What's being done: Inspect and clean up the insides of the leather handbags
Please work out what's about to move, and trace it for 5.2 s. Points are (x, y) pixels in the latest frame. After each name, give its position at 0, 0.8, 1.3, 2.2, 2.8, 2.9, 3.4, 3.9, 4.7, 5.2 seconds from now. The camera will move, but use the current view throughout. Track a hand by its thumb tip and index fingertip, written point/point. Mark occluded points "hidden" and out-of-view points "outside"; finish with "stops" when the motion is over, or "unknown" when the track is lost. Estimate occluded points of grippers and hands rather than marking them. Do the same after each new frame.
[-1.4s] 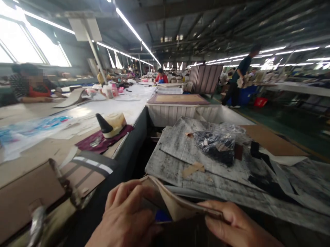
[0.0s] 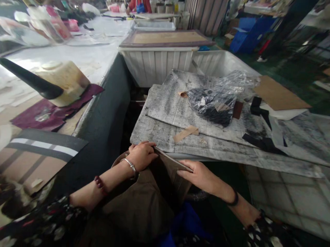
taupe leather handbag with brown lining: (144, 202) (140, 189) (134, 182) (136, 178) (138, 180) (138, 180) (136, 185) (136, 185) (140, 188) (138, 192)
left hand: (157, 155)/(154, 161) (156, 149)/(151, 154) (150, 146)/(144, 151) (148, 147)/(148, 152) (146, 148)/(146, 152) (146, 148)/(146, 153) (147, 148)/(146, 153) (148, 148)/(146, 152) (148, 146)/(146, 151) (148, 146)/(148, 149)
right hand: (178, 173)/(171, 165) (170, 161)/(169, 159) (162, 156)/(159, 157) (159, 159)/(158, 158) (158, 155)/(160, 161) (158, 155)/(162, 161) (159, 155)/(161, 162) (159, 155)/(160, 162) (157, 153)/(161, 152) (157, 152)/(160, 154)

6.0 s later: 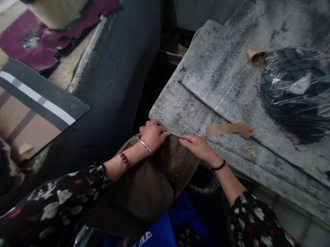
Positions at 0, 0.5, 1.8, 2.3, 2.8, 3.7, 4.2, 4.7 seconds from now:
taupe leather handbag with brown lining: (148, 182) (149, 182) (145, 180) (149, 182) (164, 173) (171, 174) (163, 166) (163, 166)
left hand: (168, 132)/(165, 135) (159, 130)/(156, 134) (159, 127)/(154, 130) (160, 129)/(159, 131) (166, 132)/(159, 135) (175, 133)/(164, 133) (172, 128)/(164, 129) (173, 128)/(165, 129)
right hand: (180, 140)/(183, 147) (180, 141)/(184, 147) (183, 146)/(187, 148) (191, 149)/(193, 150) (202, 147)/(203, 144) (197, 155)/(202, 152) (188, 147)/(184, 148) (186, 145)/(187, 150)

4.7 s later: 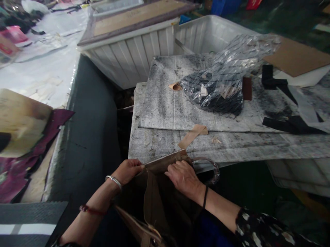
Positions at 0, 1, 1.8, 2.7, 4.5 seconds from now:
taupe leather handbag with brown lining: (157, 206) (159, 205) (159, 203) (159, 202) (182, 231)
right hand: (167, 172)/(171, 175) (170, 164)/(170, 164) (168, 160)/(166, 161) (171, 150)/(170, 153) (169, 177)/(177, 178)

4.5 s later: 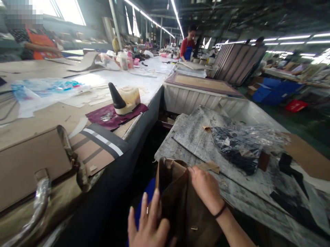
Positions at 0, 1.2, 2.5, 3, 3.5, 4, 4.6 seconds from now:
taupe leather handbag with brown lining: (183, 209) (181, 224) (167, 205) (162, 203) (161, 201) (161, 200) (163, 202)
right hand: (190, 170)/(192, 177) (188, 173)/(185, 163) (145, 187)/(148, 191) (141, 186)/(145, 186) (139, 182)/(144, 184) stops

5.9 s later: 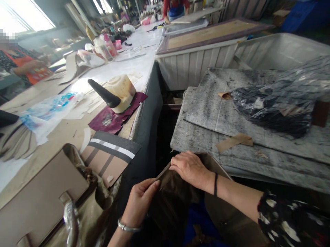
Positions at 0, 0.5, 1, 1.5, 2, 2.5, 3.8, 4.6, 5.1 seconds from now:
taupe leather handbag with brown lining: (193, 202) (190, 202) (186, 198) (184, 198) (186, 199) (186, 198) (192, 198) (196, 202) (197, 200)
left hand: (163, 182)/(165, 186) (161, 183)/(164, 184) (161, 174)/(163, 172) (161, 172)/(163, 171) (163, 171)/(163, 177) (166, 172)/(165, 181) (179, 173)/(180, 173) (182, 174)/(182, 174) (186, 167)/(188, 166)
right hand: (170, 168)/(175, 168) (166, 167)/(167, 163) (164, 164)/(166, 166) (163, 164)/(165, 166) (166, 166)/(163, 162) (166, 166)/(167, 166) (180, 160)/(180, 157) (181, 161)/(179, 160) (184, 162)/(185, 163)

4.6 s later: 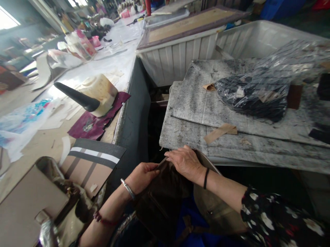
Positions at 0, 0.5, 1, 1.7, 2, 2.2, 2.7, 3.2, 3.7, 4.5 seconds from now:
taupe leather handbag with brown lining: (183, 198) (185, 195) (189, 197) (183, 208) (183, 212) (183, 215) (184, 223) (185, 220) (182, 219) (179, 220)
left hand: (167, 173)/(169, 172) (173, 164)/(176, 162) (165, 164)/(170, 163) (166, 180)/(174, 177) (167, 182)/(174, 180) (168, 184)/(173, 183) (175, 189)/(176, 192) (165, 179)/(172, 177) (167, 176)/(174, 173) (166, 177)/(174, 173)
right hand: (168, 158)/(166, 158) (171, 159)/(172, 160) (199, 158)/(199, 161) (184, 158)/(178, 157) (173, 171)/(166, 161) (166, 174)/(163, 171) (168, 180)/(171, 182) (191, 164)/(182, 164) (180, 164)/(179, 164) (176, 165)/(178, 165)

